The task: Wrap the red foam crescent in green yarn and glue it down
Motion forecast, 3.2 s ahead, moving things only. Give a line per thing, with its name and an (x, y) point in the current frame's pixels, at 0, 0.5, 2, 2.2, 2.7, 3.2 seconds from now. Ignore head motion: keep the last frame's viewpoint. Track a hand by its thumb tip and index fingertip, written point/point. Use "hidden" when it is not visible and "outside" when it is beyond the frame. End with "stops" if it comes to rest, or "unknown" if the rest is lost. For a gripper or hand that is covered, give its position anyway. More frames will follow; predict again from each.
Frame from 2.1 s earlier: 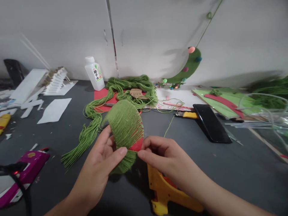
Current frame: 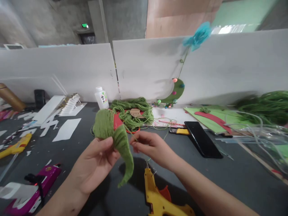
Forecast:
red foam crescent wrapped in green yarn: (109, 129) (117, 130) (136, 172) (140, 163) (143, 170) (145, 165)
green yarn strand: (148, 161) (146, 139) (151, 150) (146, 140) (145, 143) (146, 141)
left hand: (115, 138)/(115, 130) (131, 135)/(128, 136) (128, 154)/(133, 150) (126, 157)/(135, 155) (129, 159)/(138, 158) (124, 157)/(134, 151)
right hand: (133, 145)/(132, 147) (152, 135)/(146, 122) (150, 140)/(148, 139) (143, 138)/(148, 148) (143, 153)/(144, 157) (145, 148)/(149, 152)

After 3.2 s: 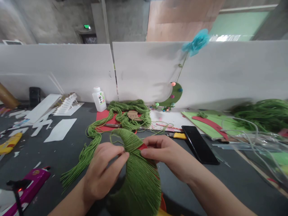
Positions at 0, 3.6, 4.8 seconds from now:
red foam crescent wrapped in green yarn: (140, 171) (99, 140) (108, 135)
green yarn strand: (142, 145) (149, 134) (129, 160)
left hand: (118, 162)/(128, 156) (127, 146)/(122, 151) (127, 141)/(125, 148)
right hand: (140, 153)/(144, 157) (150, 118)/(149, 120) (132, 155)/(139, 167)

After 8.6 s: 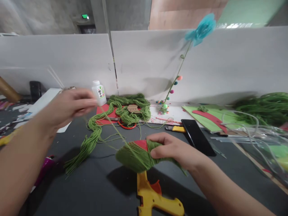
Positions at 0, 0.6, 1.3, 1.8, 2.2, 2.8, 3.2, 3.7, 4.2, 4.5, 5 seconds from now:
red foam crescent wrapped in green yarn: (139, 156) (117, 166) (123, 180) (122, 174) (123, 183) (123, 182) (119, 174) (115, 170) (114, 171) (115, 177) (119, 179)
green yarn strand: (112, 125) (115, 135) (122, 146) (129, 143) (131, 151) (131, 153) (129, 145) (128, 144) (128, 144) (128, 144) (128, 152)
left hand: (86, 100)/(94, 113) (123, 156)/(128, 158) (131, 168)/(133, 175) (123, 169)/(124, 167) (131, 173)/(132, 173) (130, 173)/(127, 174) (129, 161)/(124, 163) (126, 155)/(122, 160) (126, 160)/(127, 156) (127, 163)/(126, 168) (126, 170)/(128, 173)
right hand: (150, 156)/(146, 155) (135, 154)/(133, 153) (125, 157)/(128, 161) (132, 141)/(137, 144) (131, 143)/(135, 146) (129, 143)/(134, 146) (129, 160)/(135, 166) (128, 161)/(135, 166) (126, 164)/(130, 168) (128, 169)/(134, 172) (128, 157)/(129, 161)

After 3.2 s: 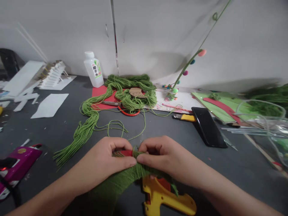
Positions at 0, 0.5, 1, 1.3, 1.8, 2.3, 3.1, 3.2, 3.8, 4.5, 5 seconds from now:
red foam crescent wrapped in green yarn: (125, 176) (119, 171) (118, 174) (119, 180) (125, 186) (128, 189) (121, 164) (118, 159) (120, 157) (115, 169) (118, 185)
green yarn strand: (137, 138) (135, 137) (135, 137) (135, 137) (137, 148) (139, 161) (143, 131) (144, 125) (133, 152) (140, 132) (140, 137)
left hand: (137, 158)/(131, 161) (133, 152)/(127, 158) (134, 160)/(134, 151) (135, 163)/(133, 167) (135, 174)/(136, 174) (139, 172)/(136, 178) (132, 146)/(128, 149) (128, 139)/(125, 139) (126, 131)/(125, 143) (127, 137)/(126, 149) (132, 158)/(131, 170)
right hand: (137, 157)/(145, 166) (136, 159)/(145, 167) (134, 163)/(139, 169) (136, 169)/(145, 174) (138, 155)/(138, 160) (137, 156)/(140, 161) (136, 156)/(140, 157) (135, 155)/(137, 159) (132, 148)/(140, 162) (136, 155)/(135, 161) (138, 168)/(140, 171)

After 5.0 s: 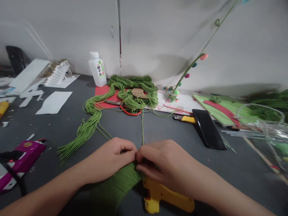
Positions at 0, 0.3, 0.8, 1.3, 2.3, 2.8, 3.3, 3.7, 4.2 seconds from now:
red foam crescent wrapped in green yarn: (122, 179) (121, 187) (120, 185) (119, 183) (114, 191) (105, 184) (110, 184) (115, 184) (125, 185)
green yarn strand: (143, 135) (143, 135) (143, 134) (143, 133) (142, 165) (137, 146) (134, 142) (135, 145) (135, 146)
left hand: (134, 155)/(134, 166) (139, 175)/(139, 171) (134, 168)/(133, 169) (137, 165)/(135, 167) (125, 179)/(118, 175) (117, 171)/(109, 168) unknown
right hand: (140, 164)/(142, 167) (142, 168)/(146, 172) (141, 164)/(144, 169) (137, 163)/(139, 164) (147, 172)/(146, 169) (137, 158)/(129, 143) (145, 143)/(140, 142) (135, 169)/(135, 164) (136, 153)/(139, 160)

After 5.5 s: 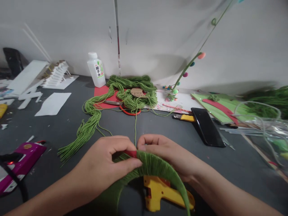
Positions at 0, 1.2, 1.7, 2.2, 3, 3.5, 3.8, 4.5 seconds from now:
red foam crescent wrapped in green yarn: (128, 173) hidden hidden (143, 173) (120, 154) (121, 183) (124, 184) (123, 188)
green yarn strand: (135, 138) (136, 154) (136, 153) (136, 142) (133, 156) (136, 140) (137, 141) (138, 146)
right hand: (138, 148)/(142, 154) (151, 183)/(142, 184) (158, 187)/(155, 178) (148, 176)/(148, 172) (137, 150)/(137, 156) (141, 159)/(143, 163) (144, 163)/(146, 165) (150, 177)/(148, 166)

